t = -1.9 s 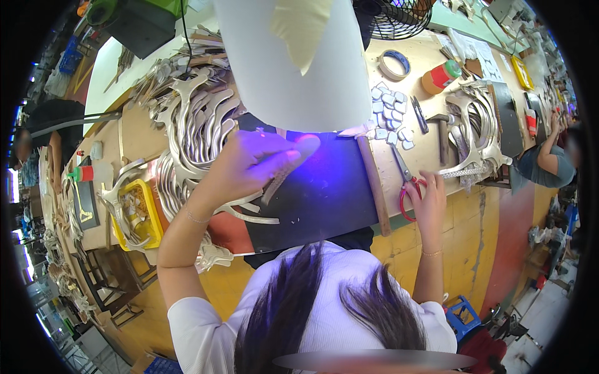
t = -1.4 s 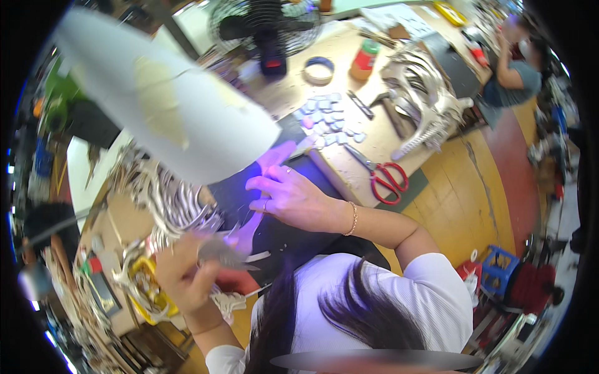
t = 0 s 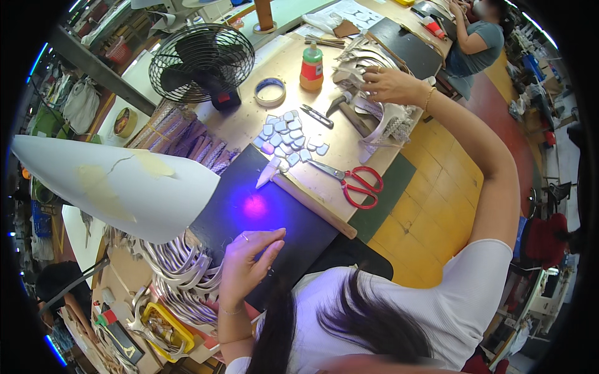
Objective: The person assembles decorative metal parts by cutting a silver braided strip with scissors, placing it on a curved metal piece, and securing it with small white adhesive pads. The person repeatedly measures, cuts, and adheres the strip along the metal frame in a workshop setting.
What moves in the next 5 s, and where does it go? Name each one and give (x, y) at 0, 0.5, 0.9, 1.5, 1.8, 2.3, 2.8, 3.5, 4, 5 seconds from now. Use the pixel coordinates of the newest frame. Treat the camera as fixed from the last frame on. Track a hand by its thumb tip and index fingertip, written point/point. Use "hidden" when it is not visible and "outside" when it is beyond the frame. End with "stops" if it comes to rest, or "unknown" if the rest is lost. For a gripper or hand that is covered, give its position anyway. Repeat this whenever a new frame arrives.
curved silver piece with braided strip attached: (387, 116) (389, 115) (393, 94) (382, 77) (394, 94) (380, 103) stops
curved Y-shaped silver piece: (138, 323) (138, 323) (138, 323) (138, 323) (138, 323) (138, 323) (133, 327) (138, 315) (226, 261) (227, 252)
left hand: (279, 243)/(281, 232) (275, 240)/(275, 229) (271, 240)/(273, 229) (259, 243)/(260, 231) (263, 241)/(263, 229) (206, 267)/(202, 260) (158, 283)/(158, 289) (140, 312)/(135, 306) (242, 241)/(244, 222) (219, 220)/(220, 211)
right hand: (378, 96)/(371, 97) (380, 102)/(374, 104) (413, 80)/(401, 72) (389, 94)/(396, 85) (387, 79)/(395, 78) (333, 124)/(330, 108) (324, 159)/(317, 144) (308, 155)/(305, 145) (219, 161)/(218, 154) (359, 161)/(357, 151)

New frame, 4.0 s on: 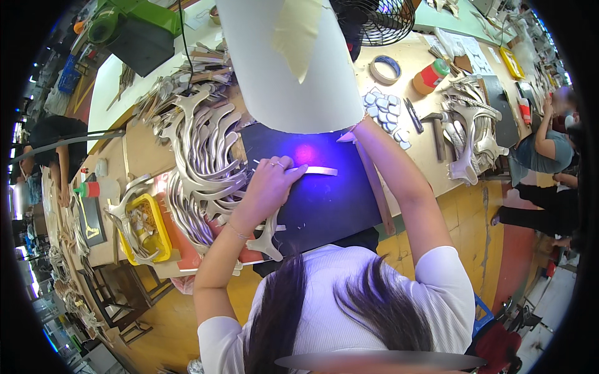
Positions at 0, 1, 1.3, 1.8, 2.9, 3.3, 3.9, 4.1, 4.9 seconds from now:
red-handled scissors: (407, 181) (407, 181) (408, 181) (417, 187) (353, 186) stops
curved Y-shaped silver piece: (272, 192) (289, 183) stops
silver braided strip: hidden (300, 159) (303, 154) (304, 152) (289, 151) (286, 151) stops
left hand: (288, 181)/(302, 164) (287, 149)/(289, 141) (302, 149)/(299, 138) (303, 148)/(299, 137) (285, 139)/(282, 128) (283, 142)/(279, 129) stops
right hand: (306, 96)/(306, 90) (421, 174)/(425, 165) (421, 204)/(423, 179) (412, 207)/(422, 180) (341, 208)/(337, 184) (333, 207)/(337, 182) (348, 215)/(336, 182) stops

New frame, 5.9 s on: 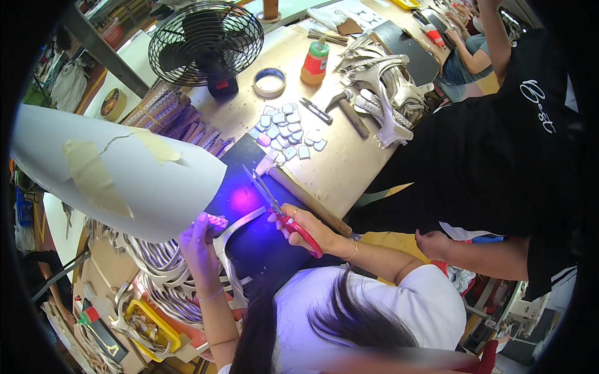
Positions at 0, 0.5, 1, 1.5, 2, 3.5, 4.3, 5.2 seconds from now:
red-handled scissors: (280, 214) (277, 218) (282, 227) (282, 223) (272, 233) (272, 234) (274, 229) (356, 158)
silver braided strip: (212, 220) (212, 221) (212, 221) (210, 217) (224, 214) (229, 210) stops
left hand: (202, 214)/(197, 204) (200, 216)/(196, 205) (202, 216)/(197, 206) (204, 214)/(198, 202) (209, 210)/(210, 201) (216, 204)/(215, 197) (217, 202)/(214, 197) (217, 206)/(218, 204)
right hand: (276, 240)/(272, 222) (282, 244)/(270, 226) (267, 244)/(279, 230) (268, 239)/(276, 228) (275, 260)/(273, 241) (276, 259)/(275, 239) (271, 254)/(288, 242) (354, 174)/(369, 173)

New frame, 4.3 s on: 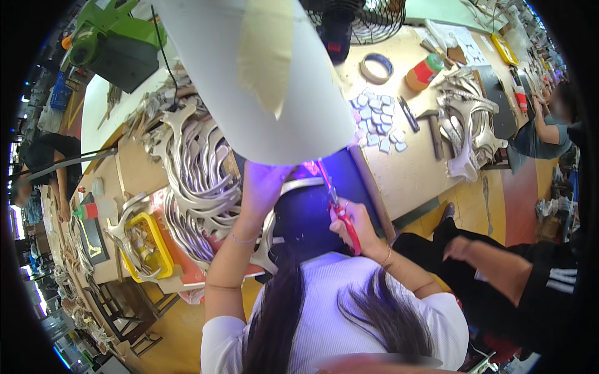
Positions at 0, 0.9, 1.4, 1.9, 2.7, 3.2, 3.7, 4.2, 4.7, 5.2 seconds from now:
red-handled scissors: (335, 203) (423, 174) stops
curved silver piece with braided strip attached: (466, 139) (466, 139) (466, 139) (466, 139) (479, 115) (447, 175) (446, 169) stops
silver braided strip: (309, 167) (302, 167) (306, 166) (301, 164) (298, 172) (300, 172) (296, 173) stops
left hand: (297, 152)/(294, 146) (292, 156)/(292, 155) (321, 169)/(320, 165) (307, 168)/(313, 162) (296, 172)/(303, 168) (302, 172)/(309, 170) (297, 173)/(305, 170) stops
right hand: (323, 225)/(337, 221) (414, 186)/(426, 192) (323, 185)/(321, 168) (349, 182)/(349, 170) (480, 138)/(484, 134) (457, 206)/(463, 189) (453, 197)/(458, 184) stops

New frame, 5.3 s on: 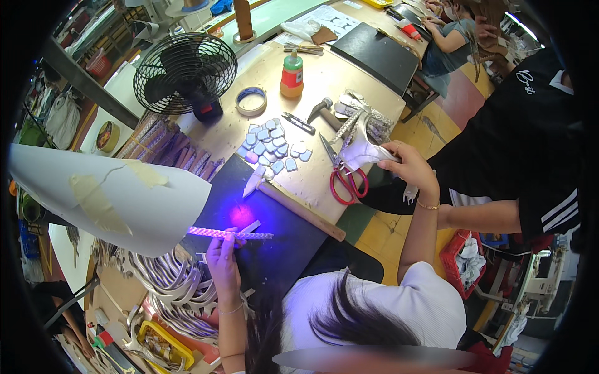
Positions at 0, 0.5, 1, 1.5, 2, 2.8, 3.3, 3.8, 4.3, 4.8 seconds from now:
curved silver piece with braided strip attached: (360, 145) (359, 146) (348, 140) (363, 111) stops
curved Y-shaped silver piece: (241, 234) (241, 234) (241, 234) (241, 234) (241, 234) (241, 234) (241, 234) (241, 234) (241, 234) (222, 260)
silver braided strip: (227, 234) (227, 234) (229, 235) (231, 232) (233, 231) (235, 231) (235, 231) (241, 233) (237, 209) (235, 221)
left hand: (228, 234)/(233, 228) (228, 235)/(233, 228) (228, 235)/(233, 227) (231, 232)/(237, 226) (233, 230)/(239, 223) (236, 230)/(241, 224) (236, 231)/(238, 222) (237, 231)/(236, 224) (248, 227)/(236, 217) (275, 241)/(258, 225)
right hand: (379, 165)/(380, 150) (377, 165)/(377, 153) (367, 160)/(367, 145) (360, 97)/(367, 74) (296, 188)/(284, 166) (300, 180)/(293, 163) (423, 99)/(418, 77) (427, 100)/(401, 90) (256, 215)/(253, 207) (245, 219)/(239, 215)

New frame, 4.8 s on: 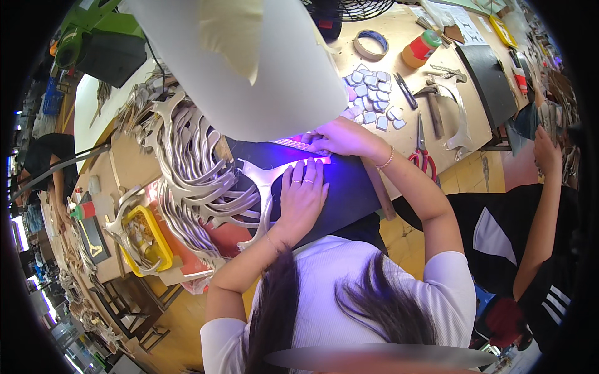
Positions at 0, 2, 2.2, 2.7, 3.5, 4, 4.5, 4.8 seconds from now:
silver braided strip: (298, 145) (285, 161) stops
small white adhesive pad: (382, 122) (382, 122) (393, 124) (395, 125) (350, 149) (350, 150) (347, 156) (346, 155)
left hand: (325, 186)/(318, 161) (310, 175)/(320, 157) (309, 171)/(319, 153) (299, 168)/(309, 153) (302, 168)/(315, 153) (305, 169)/(319, 154) (305, 169)/(315, 154) (306, 170)/(322, 152)
right hand: (311, 148)/(304, 141) (370, 139)/(369, 127) (385, 128)/(384, 116) (383, 131)/(383, 120) (345, 151)/(343, 139) (345, 153)/(346, 145) (341, 160)/(344, 153) (345, 156)/(347, 151)

